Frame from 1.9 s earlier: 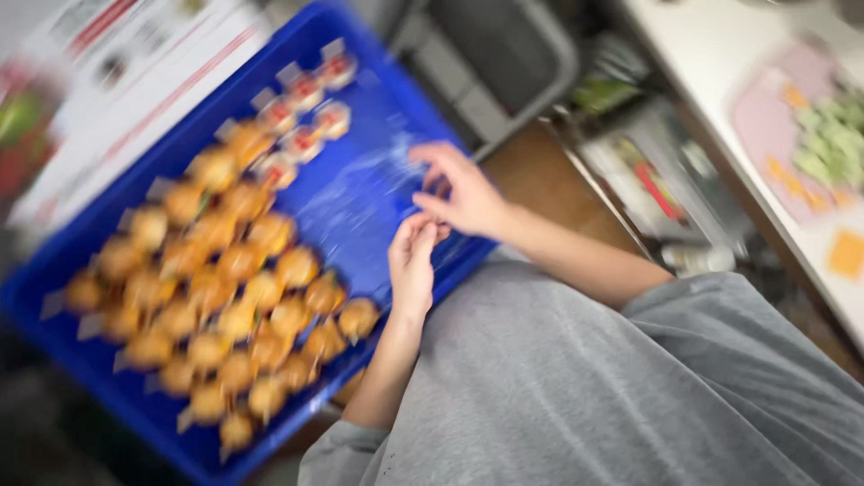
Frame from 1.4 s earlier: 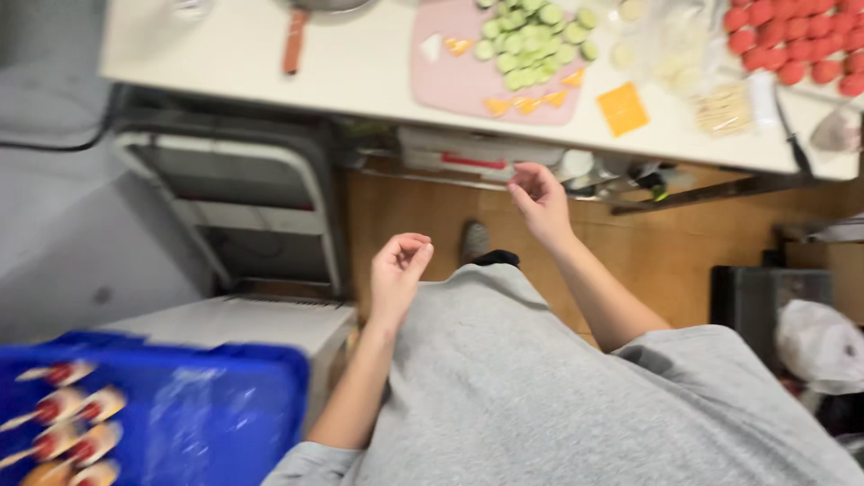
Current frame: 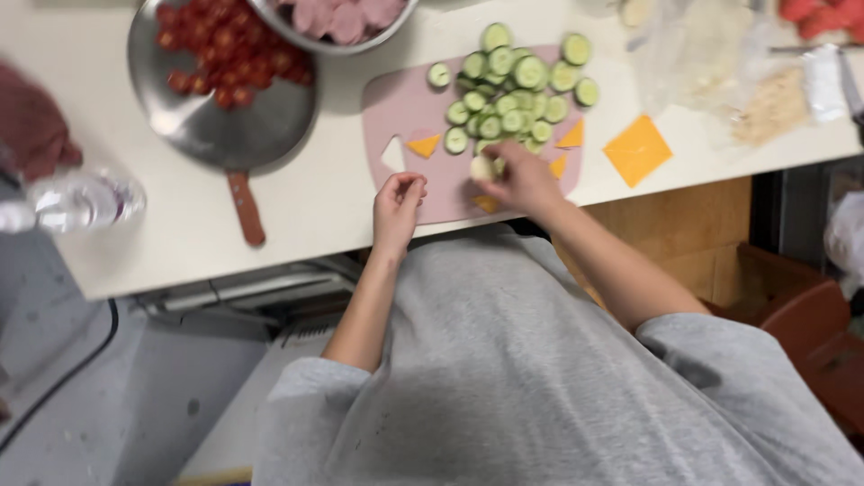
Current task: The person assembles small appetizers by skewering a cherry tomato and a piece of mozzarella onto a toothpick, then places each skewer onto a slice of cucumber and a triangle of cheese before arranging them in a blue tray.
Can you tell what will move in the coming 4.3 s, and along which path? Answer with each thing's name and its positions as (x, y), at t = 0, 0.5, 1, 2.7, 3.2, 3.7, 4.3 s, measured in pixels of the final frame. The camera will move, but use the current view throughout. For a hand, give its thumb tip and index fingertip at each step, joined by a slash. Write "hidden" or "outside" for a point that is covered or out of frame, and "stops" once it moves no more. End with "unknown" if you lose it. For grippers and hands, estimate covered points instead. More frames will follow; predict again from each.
white round slice: (482, 169) (438, 182) (438, 182) (438, 182) (438, 182) (438, 182) hidden
left hand: (421, 181)/(425, 180) (404, 195)/(406, 193) (414, 194)/(416, 193) (413, 199)/(415, 196) (404, 195)/(406, 192) (409, 190)/(411, 187) (409, 199)/(410, 195)
right hand: (483, 182)/(491, 154) (453, 194)/(451, 161) (488, 104)/(492, 90) (433, 104)/(437, 83) outside (419, 35)/(430, 34) (419, 160)/(425, 130)

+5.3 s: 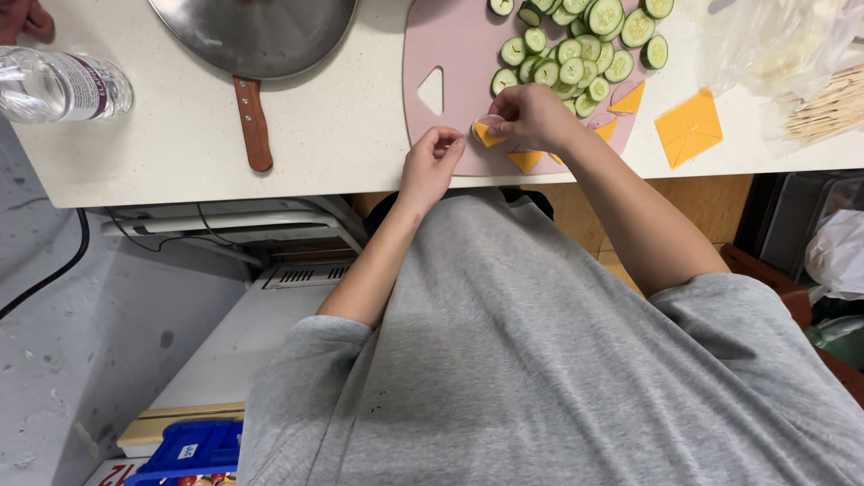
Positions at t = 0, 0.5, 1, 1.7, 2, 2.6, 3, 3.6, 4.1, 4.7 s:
cheese triangle with ham: (487, 132) (484, 134) (462, 140) stops
white round slice: outside outside outside outside (683, 12) (574, 111) (484, 140) (468, 134) (471, 142) (471, 142)
clear plastic bag of white slices: (786, 38) (786, 38) (786, 38) (776, 12) (754, 15) (766, 39) stops
left hand: (461, 142)/(460, 138) (459, 143)/(459, 140) (465, 139)/(465, 136) (711, 22)/outside outside (592, 120)/(576, 100) (443, 157)/(434, 149) (437, 160)/(433, 152) (382, 112)/(379, 103) outside
right hand: (489, 131)/(495, 121) (494, 134)/(493, 116) (580, 87)/(589, 76) (800, 19)/(805, 13) (811, 10)/(797, 24) (602, 121)/(589, 112) (489, 147)/(489, 137) (466, 142)/(470, 129) (483, 134)/(488, 122) (660, 127)/(662, 127)

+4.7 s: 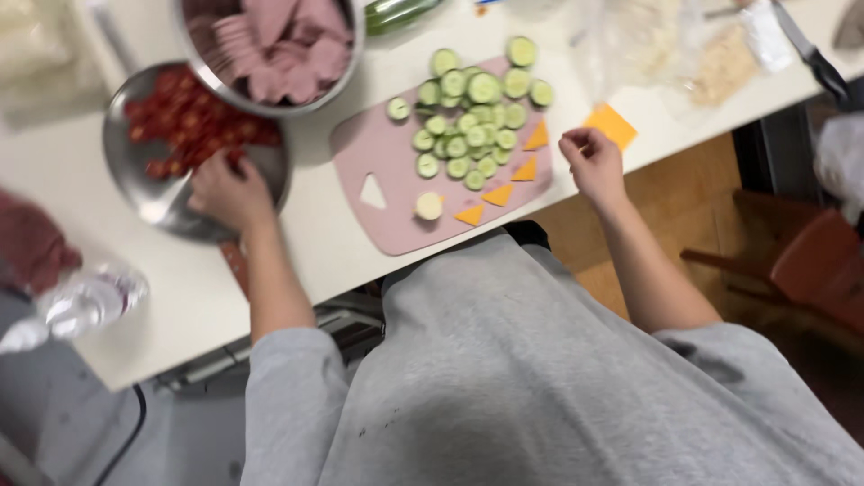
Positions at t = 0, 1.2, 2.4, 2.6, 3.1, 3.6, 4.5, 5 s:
cherry tomato half: hidden hidden (695, 103) (697, 105) (713, 98) (704, 101) (531, 217) (482, 199)
wooden toothpick: hidden hidden (734, 102) (733, 102) (734, 101) (719, 98) (543, 202) (491, 193)
left hand: (245, 162)/(223, 153) (650, 120)/(637, 107) (694, 95)/(697, 82) (700, 97)/(703, 86) (721, 91)/(709, 69) (730, 101)/(691, 70) (545, 223)/(523, 209) (461, 229)/(436, 218)
right hand: (564, 142)/(567, 140) (743, 61)/(743, 59) (745, 107)/(746, 104) (741, 109)/(741, 101) (749, 108)/(747, 105) (734, 101)/(725, 99) (551, 193)/(550, 201) (496, 193)/(497, 187)

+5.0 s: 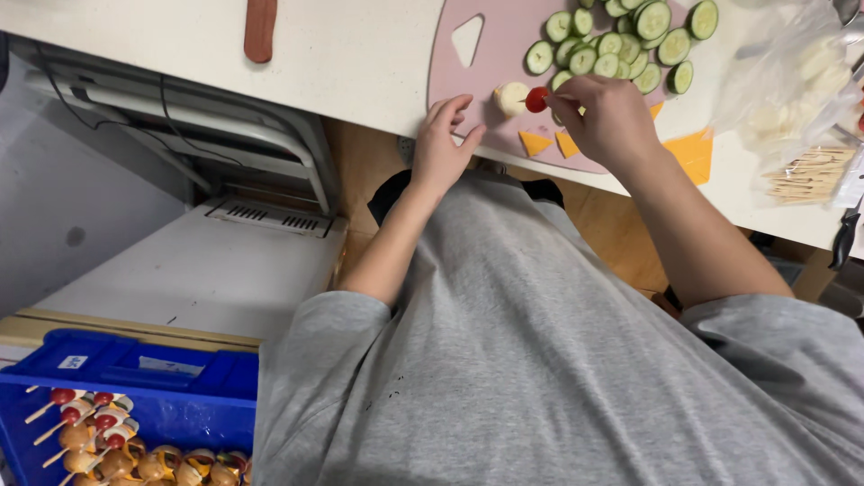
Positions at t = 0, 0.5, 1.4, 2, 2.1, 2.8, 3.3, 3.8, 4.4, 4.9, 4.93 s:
white round slice: hidden hidden hidden hidden hidden hidden (575, 59) (577, 295) hidden hidden hidden
cucumber slice: hidden hidden hidden hidden hidden hidden (580, 52) (577, 288) (394, 298) (296, 304) (296, 300)
cheese triangle with ham: hidden hidden hidden hidden hidden hidden hidden (578, 281) (432, 436) (301, 301) (302, 297)
white round slice: (513, 97) (513, 97) (513, 97) (513, 97) (513, 97) (521, 86) (587, 37) (577, 267) (422, 433) (293, 301) (292, 296)
cherry tomato half: (536, 100) (524, 97) (511, 98) (510, 102) (511, 102) (530, 95) (611, 45) (611, 305) (418, 472) (288, 319) (289, 313)
wooden toothpick: (549, 100) hidden hidden (528, 102) (529, 103) (546, 82) (636, 8) (609, 238) (401, 429) (284, 274) (285, 269)
left hand: (481, 129)/(468, 97) (481, 123)/(470, 95) (484, 121)/(474, 93) (484, 123)/(476, 95) (485, 123)/(476, 95) (493, 130)/(481, 108) (553, 160)/(539, 142) (541, 305)/(556, 260) (410, 454)/(401, 412) outside/(354, 473) outside/(352, 477)
right hand: (554, 103)/(560, 99) (538, 97)/(548, 97) (523, 98)/(536, 101) (521, 104)/(523, 97) (518, 112)/(525, 97) (530, 118)/(539, 58) (585, 71)/(585, 26) (611, 298)/(560, 273) (444, 453)/(401, 441) (300, 316)/(282, 288) (298, 311)/(282, 283)

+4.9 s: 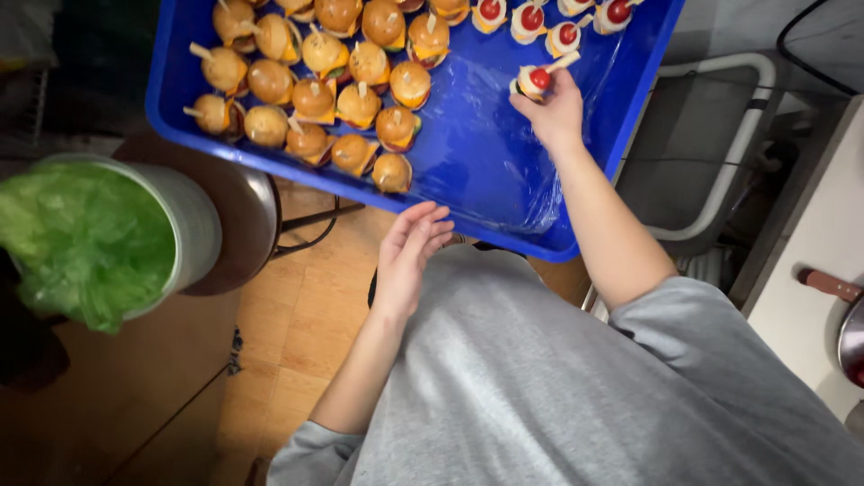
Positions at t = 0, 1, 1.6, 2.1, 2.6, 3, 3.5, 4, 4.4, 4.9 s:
cheese triangle with ham: (527, 93) (473, 84) (485, 64) hidden hidden hidden hidden hidden hidden hidden
white round slice: (531, 82) (475, 73) (484, 66) (484, 66) hidden hidden hidden hidden hidden hidden
cherry tomato half: (540, 78) (480, 71) (490, 63) (490, 63) hidden hidden hidden hidden hidden hidden
wooden toothpick: (562, 62) (496, 62) (510, 38) hidden hidden hidden hidden hidden hidden hidden
left hand: (424, 222)/(434, 205) (394, 208)/(404, 194) (402, 224)/(413, 213) (547, 284)/(561, 280) (785, 411)/(782, 408) (860, 366)/outside outside outside outside outside
right hand: (513, 96)/(536, 69) (469, 88)/(499, 56) (486, 83)/(520, 43) (610, 269)/(621, 248) (824, 445)/(827, 438) outside outside outside outside outside

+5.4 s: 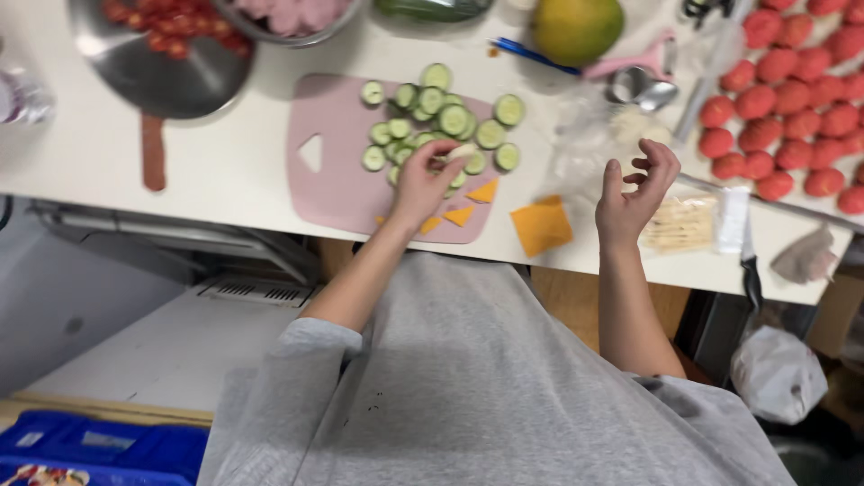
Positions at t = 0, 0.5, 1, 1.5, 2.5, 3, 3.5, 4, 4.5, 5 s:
white round slice: (462, 153) (336, 199) (326, 189) (318, 200) (306, 205) (317, 198) (317, 198) (318, 197) hidden hidden
cucumber slice: hidden hidden hidden (361, 146) (311, 203) (310, 203) (309, 203) (312, 204) hidden hidden
cheese triangle with ham: (382, 220) (382, 220) (382, 220) (382, 220) (382, 220) (382, 220) (362, 239) (336, 210) (324, 203) (321, 203)
left hand: (463, 163)/(458, 148) (335, 199)/(330, 187) (327, 184)/(323, 163) (316, 183)/(315, 168) (314, 223)/(302, 193) (312, 217)/(307, 194) (312, 217)/(306, 194) (312, 220)/(308, 195) (313, 221)/(304, 195) (302, 207)/(300, 199)
right hand: (611, 164)/(639, 142) (306, 34)/(304, 12) (357, 67)/(367, 69) (362, 149)/(368, 144) (341, 222)/(352, 212) (357, 255)/(356, 224) (359, 245)/(365, 230) (333, 213)/(338, 208) (326, 204)/(323, 191) (322, 197)/(334, 194)

